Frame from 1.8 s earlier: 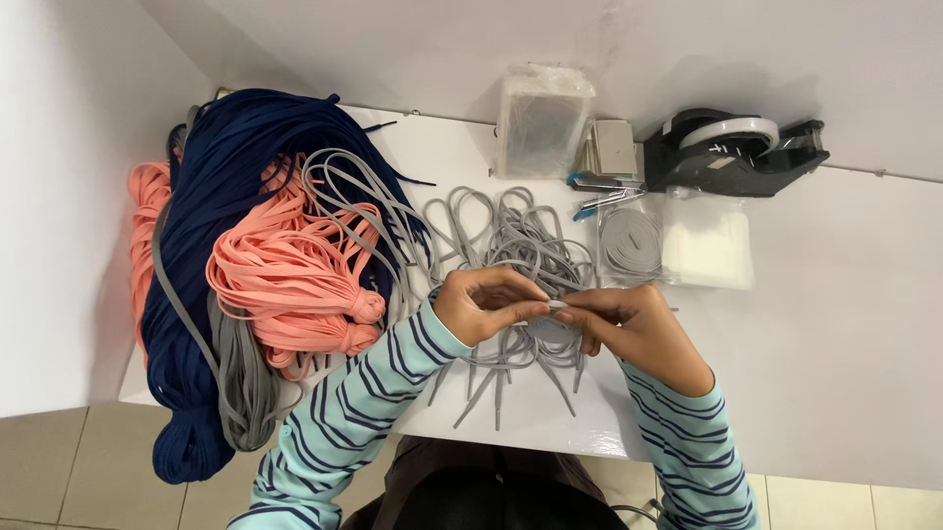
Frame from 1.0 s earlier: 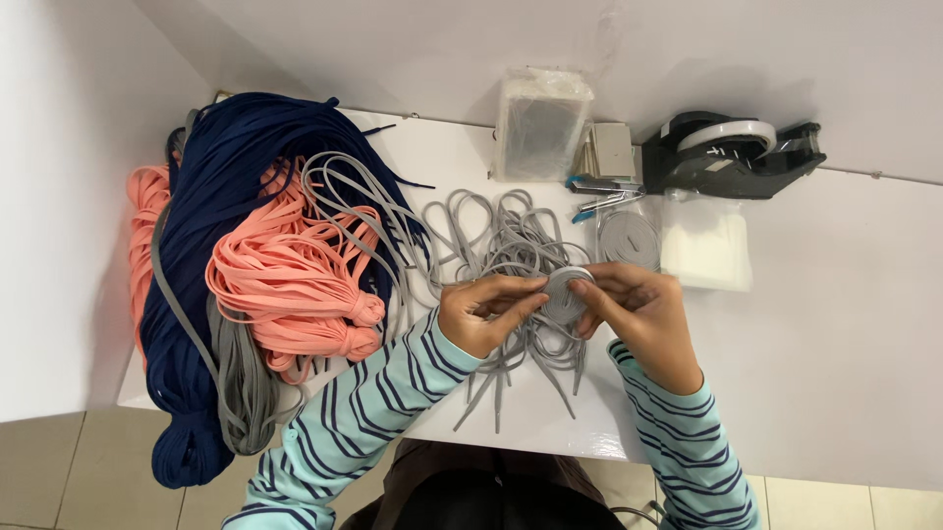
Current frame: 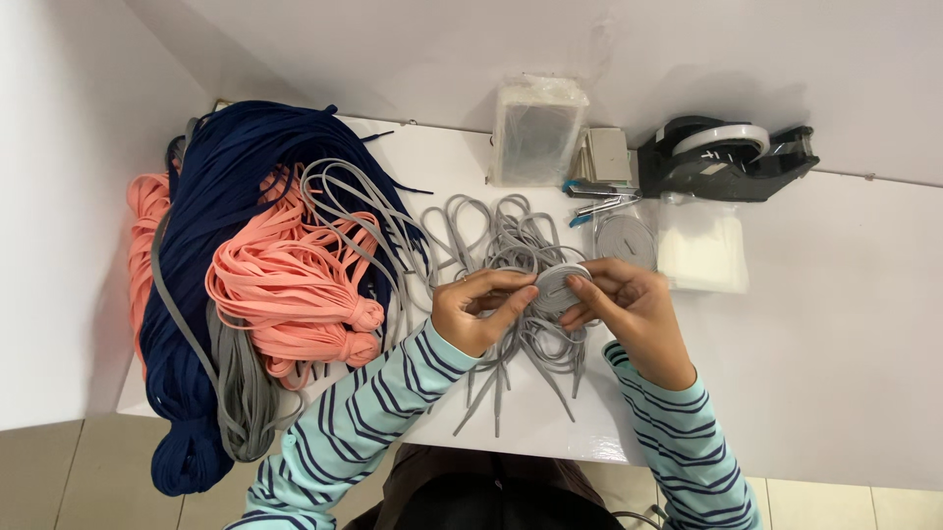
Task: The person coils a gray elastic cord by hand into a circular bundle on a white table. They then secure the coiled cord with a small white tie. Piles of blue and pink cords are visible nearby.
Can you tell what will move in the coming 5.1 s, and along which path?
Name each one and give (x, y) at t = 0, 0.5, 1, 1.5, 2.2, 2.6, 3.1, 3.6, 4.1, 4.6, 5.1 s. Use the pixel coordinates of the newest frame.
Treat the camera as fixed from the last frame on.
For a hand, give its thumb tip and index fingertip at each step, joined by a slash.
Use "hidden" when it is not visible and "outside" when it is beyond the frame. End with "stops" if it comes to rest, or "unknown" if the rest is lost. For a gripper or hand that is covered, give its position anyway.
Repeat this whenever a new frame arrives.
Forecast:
gray flat cord coil: (558, 290) (566, 313) (559, 295) (558, 316) (561, 313) (555, 315) (563, 294) (557, 331) (559, 333) (560, 329) (545, 295)
left hand: (533, 290)/(532, 275) (547, 303)/(550, 288) (531, 289)/(530, 271) (541, 308)/(548, 287) (540, 305)/(542, 287) (530, 286)/(545, 260) (543, 303)/(544, 281) (555, 319)/(559, 296) (546, 331)/(556, 306) (553, 324)/(557, 315) (539, 295)/(539, 266)
right hand: (571, 283)/(563, 272) (576, 309)/(567, 299) (565, 283)/(551, 280) (569, 302)/(559, 291) (569, 297)/(564, 291) (565, 301)/(556, 293) (577, 276)/(566, 269) (566, 320)/(554, 307) (569, 325)/(556, 313) (567, 319)/(556, 306) (561, 275)/(554, 272)

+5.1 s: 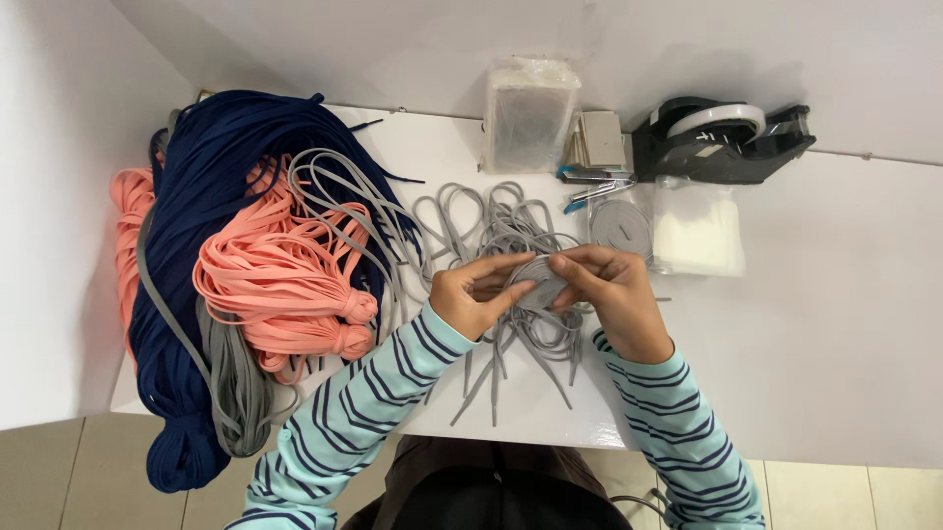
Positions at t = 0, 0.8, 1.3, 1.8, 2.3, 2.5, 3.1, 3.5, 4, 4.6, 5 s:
gray flat cord coil: (539, 283) (550, 272) (547, 282) (547, 297) (550, 303) (555, 301) (604, 264) (542, 316) (546, 319) stops
left hand: (533, 282)/(532, 253) (520, 268)/(525, 252) (524, 279)/(528, 259) (512, 282)/(529, 260) (493, 291)/(525, 284) (496, 297)/(513, 297) (388, 220)/(379, 272) (538, 313)/(545, 284) (538, 309)/(544, 295) (531, 302)/(548, 294) (531, 303)/(548, 294)
right hand: (554, 262)/(548, 259) (556, 272)/(548, 270) (548, 286)/(541, 275) (564, 289)/(553, 280) (566, 292)/(553, 281) (572, 289)/(560, 279) (628, 254)/(618, 245) (555, 309)/(541, 293) (555, 312)/(543, 298) (560, 308)/(546, 295) (563, 312)/(548, 297)

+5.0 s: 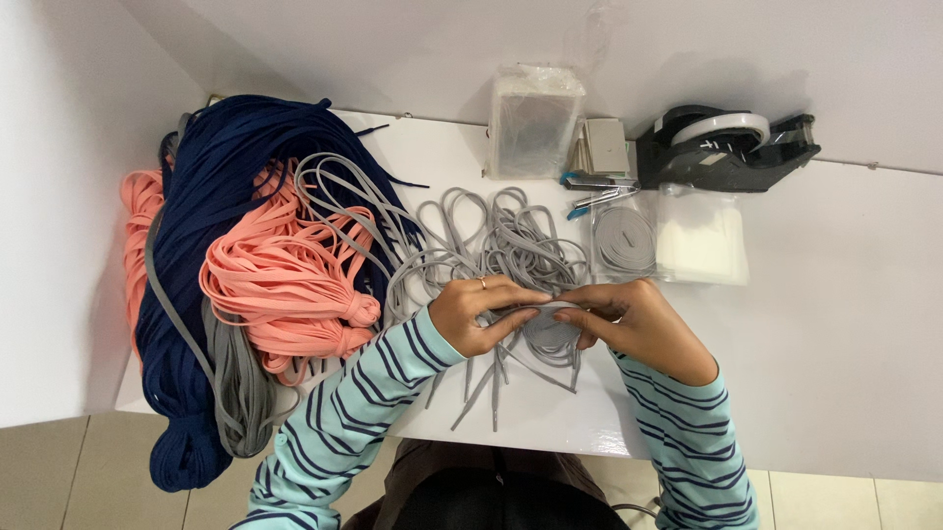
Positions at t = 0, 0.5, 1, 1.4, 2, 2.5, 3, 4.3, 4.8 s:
left hand: (532, 310)/(549, 302) (531, 316)/(539, 312) (547, 324)/(550, 313) (543, 318)/(550, 314) (541, 315)/(545, 309) (536, 304)/(544, 297) (540, 312)/(543, 301) (535, 320)/(543, 298) (531, 318)/(542, 302)

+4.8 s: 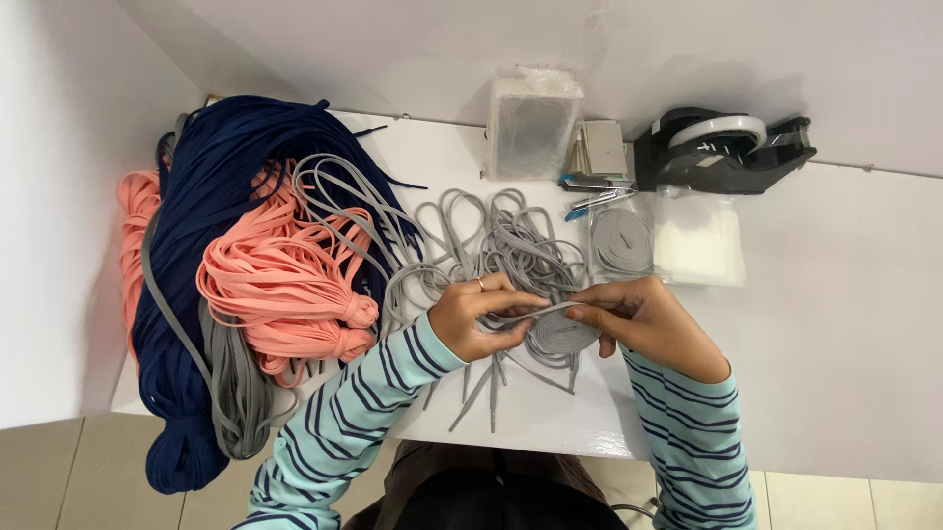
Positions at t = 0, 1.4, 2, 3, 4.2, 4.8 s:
gray flat cord coil: (564, 328) (563, 345) (560, 332) (551, 274) (551, 312) (557, 307)
left hand: (530, 318)/(542, 302) (540, 330)/(547, 320) (544, 332)/(548, 305) (524, 285)/(520, 254) (528, 286)/(528, 277) (529, 285)/(533, 277)
right hand: (576, 315)/(560, 307) (568, 333)/(550, 320) (570, 319)/(556, 309) (577, 265)/(566, 261) (563, 308)/(550, 299) (567, 302)/(556, 295)

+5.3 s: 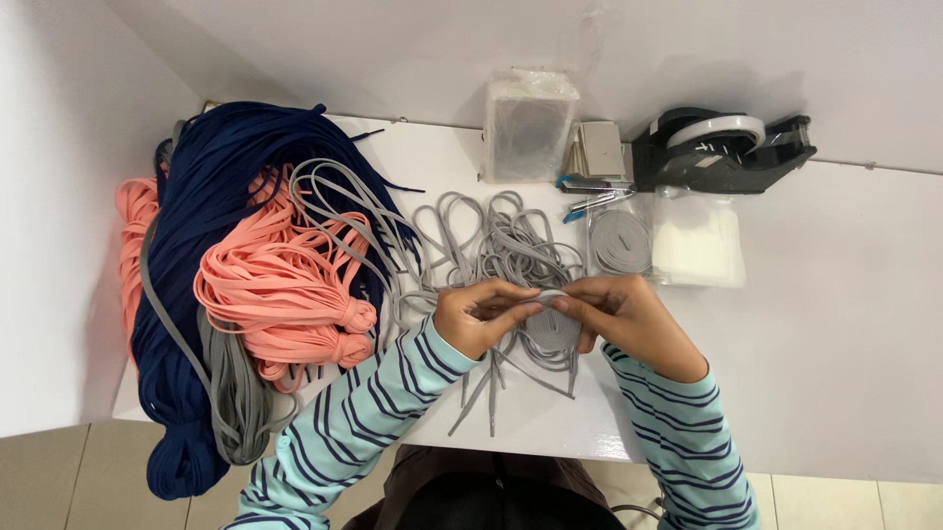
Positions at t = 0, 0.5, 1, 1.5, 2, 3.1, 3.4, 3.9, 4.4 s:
gray flat cord coil: (553, 321) (540, 282) (545, 308) (544, 329) (544, 329) (550, 308) (551, 320) (549, 296) (546, 307)
left hand: (539, 304)/(537, 290) (524, 289)/(518, 267) (538, 300)/(529, 289) (535, 306)/(534, 288) (520, 309)/(535, 301) (538, 303)/(537, 281) (535, 301)/(539, 290) (518, 283)/(519, 273) (523, 289)/(515, 285)
right hand: (561, 306)/(548, 296) (565, 269)/(548, 265) (554, 291)/(544, 282) (551, 310)/(538, 305) (553, 308)/(538, 301) (564, 290)/(554, 285) (562, 299)/(549, 294) (566, 279)/(552, 269) (561, 286)/(548, 279)

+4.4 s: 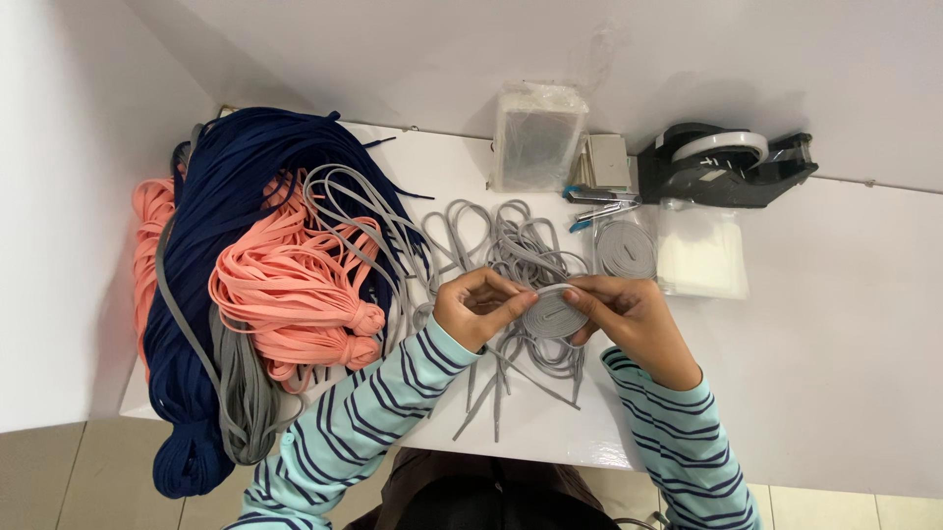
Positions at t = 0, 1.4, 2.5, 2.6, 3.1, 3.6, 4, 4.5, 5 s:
gray flat cord coil: (554, 312) (569, 320) (559, 315) (556, 306) (558, 326) (576, 314) (605, 277) (548, 323) (555, 316)
left hand: (532, 295)/(524, 291) (531, 304)/(540, 291) (531, 298)/(535, 285) (529, 292)/(530, 280) (545, 313)/(547, 292) (535, 316)/(550, 295) (510, 378)/(529, 377) (538, 315)/(538, 285) (536, 311)/(538, 282)
right hand: (569, 292)/(557, 285) (583, 305)/(568, 298) (570, 298)/(557, 293) (571, 288)/(557, 282) (569, 305)/(557, 296) (592, 293)/(581, 282) (634, 258)/(623, 250) (554, 302)/(545, 293) (570, 297)/(558, 288)

